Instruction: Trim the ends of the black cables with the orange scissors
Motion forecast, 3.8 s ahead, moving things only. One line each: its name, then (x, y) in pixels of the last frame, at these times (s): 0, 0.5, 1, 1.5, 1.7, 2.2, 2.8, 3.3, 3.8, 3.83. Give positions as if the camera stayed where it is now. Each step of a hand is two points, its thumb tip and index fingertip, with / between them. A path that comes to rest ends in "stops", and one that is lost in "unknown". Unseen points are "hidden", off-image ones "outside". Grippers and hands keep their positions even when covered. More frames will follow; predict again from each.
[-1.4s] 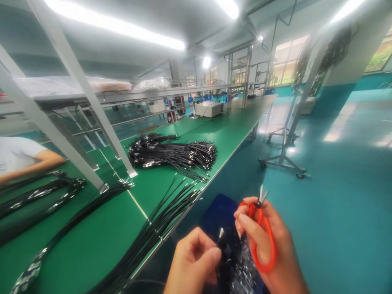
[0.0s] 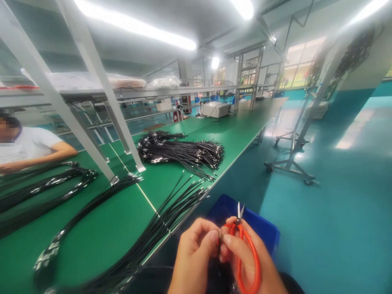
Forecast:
orange scissors: (243, 242) (242, 241) (240, 239) (238, 239) (235, 241) (241, 249) (244, 245) (239, 250) (236, 250) (236, 249)
black cable: (219, 240) (219, 238) (218, 232) (213, 235) (214, 235) (211, 232) (222, 239) (217, 237) stops
left hand: (221, 229)/(220, 240) (211, 230)/(211, 230) (203, 232)/(210, 231) (216, 236)/(213, 245) (217, 237)/(213, 247) (210, 236)/(212, 246) (214, 240)/(220, 248) (215, 241)/(220, 250) (220, 245)/(218, 225) (219, 243)/(218, 229)
right hand: (224, 229)/(227, 223) (224, 229)/(227, 221) (222, 227)/(227, 220) (220, 223)/(225, 218) (216, 223)/(223, 217) (225, 232)/(229, 224) (223, 228)/(230, 220) (223, 236)/(221, 225) (220, 232)/(223, 229) (220, 232)/(223, 229)

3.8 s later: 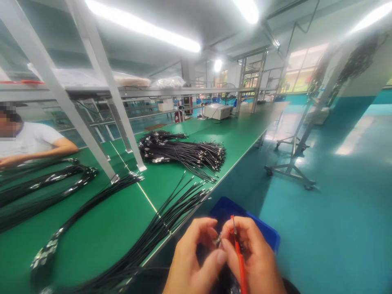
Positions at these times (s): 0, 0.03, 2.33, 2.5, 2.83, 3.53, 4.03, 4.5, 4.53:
orange scissors: (239, 253) (239, 253) hidden hidden (218, 257) (222, 257) (226, 261) (224, 235) (224, 237)
black cable: (218, 241) (218, 241) (206, 234) (206, 234) (204, 234) (208, 234) (208, 230) (212, 237) (212, 238)
left hand: (222, 248)/(220, 227) (221, 246)/(221, 232) (212, 239)/(205, 241) (210, 238)/(206, 241) (207, 238)/(205, 241) (206, 238)/(208, 243) (209, 234)/(210, 239) (214, 238)/(217, 250) (214, 238)/(217, 250)

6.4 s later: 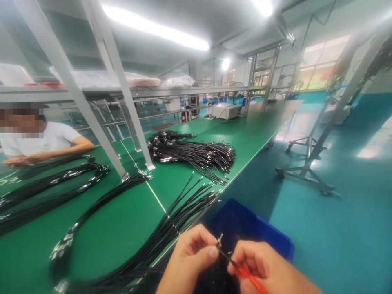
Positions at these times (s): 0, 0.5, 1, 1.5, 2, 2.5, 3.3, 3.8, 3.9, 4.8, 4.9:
orange scissors: (243, 271) (251, 271) (252, 264) (243, 247) (259, 244) (278, 240) (276, 250) (271, 253) (267, 252) (260, 249) (259, 251)
black cable: (219, 243) (224, 244) (225, 242) (227, 249) (221, 241) hidden hidden hidden hidden hidden hidden
black cable: hidden hidden hidden hidden hidden (172, 226) (241, 240) (242, 252) (241, 253) (233, 246) (235, 246)
left hand: (220, 249)/(216, 250) (220, 246)/(218, 250) (219, 243)/(221, 251) (230, 257)/(216, 258) (226, 244)/(222, 249) (177, 240)/(184, 236) (244, 246)/(237, 257) (244, 257)/(239, 266) (241, 258)/(237, 268) (236, 233)/(235, 244) (238, 236)/(232, 243)
right hand: (227, 287)/(232, 273) (259, 281)/(231, 273) (234, 270)/(236, 255) (223, 254)/(227, 228) (251, 231)/(243, 221) (260, 229)/(260, 216) (252, 237)/(258, 223) (245, 236)/(252, 225) (246, 238)/(250, 228) (236, 238)/(242, 228) (238, 235)/(242, 228)

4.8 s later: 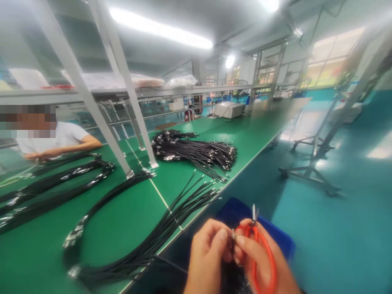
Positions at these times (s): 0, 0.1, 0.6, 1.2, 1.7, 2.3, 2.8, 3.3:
orange scissors: (258, 244) (257, 246) (257, 244) (251, 243) (248, 245) (242, 251) (258, 250) (244, 252)
black cable: (233, 240) (235, 240) (231, 239) (228, 237) (226, 238) (226, 240) (225, 232) (220, 230)
left hand: (236, 228)/(235, 239) (237, 231)/(232, 237) (226, 230)/(227, 239) (230, 243)/(231, 250) (233, 243)/(228, 251) (230, 247)/(230, 250) (227, 237)/(222, 241) (213, 230)/(215, 231)
right hand: (236, 232)/(242, 225) (237, 230)/(242, 224) (238, 233)/(239, 225) (235, 230)/(235, 223) (227, 232)/(235, 224) (233, 237)/(229, 232) (235, 236)/(240, 227) (216, 242)/(227, 234)

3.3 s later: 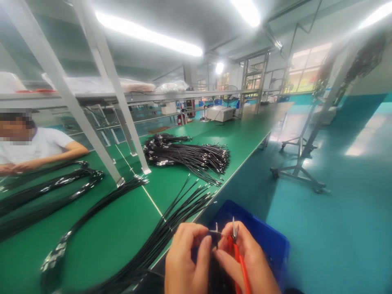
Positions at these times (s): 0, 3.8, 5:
black cable: (215, 235) (220, 238) (222, 244)
left hand: (207, 236)/(210, 237) (215, 240)/(221, 248) (222, 245)/(220, 258)

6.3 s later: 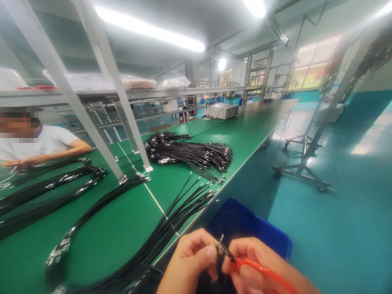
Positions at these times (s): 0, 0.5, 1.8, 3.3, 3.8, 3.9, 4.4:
orange scissors: (243, 265) (241, 269) (252, 268) (273, 241) (279, 234) (274, 232) (254, 249)
black cable: (219, 244) (217, 244) (226, 242) hidden hidden hidden hidden
black cable: hidden hidden hidden (181, 227) (192, 215) (199, 211) (226, 245)
left hand: (218, 248)/(218, 255) (216, 246)/(218, 253) (223, 244)/(223, 255) (177, 228)/(178, 233) (186, 210)/(183, 206) (198, 211)/(196, 207) (222, 248)/(227, 250)
right hand: (240, 268)/(225, 266) (231, 283)/(233, 272) (257, 283)/(235, 276) (255, 229)/(249, 221) (257, 214)/(256, 209) (253, 216)/(254, 210) (232, 237)/(239, 222)

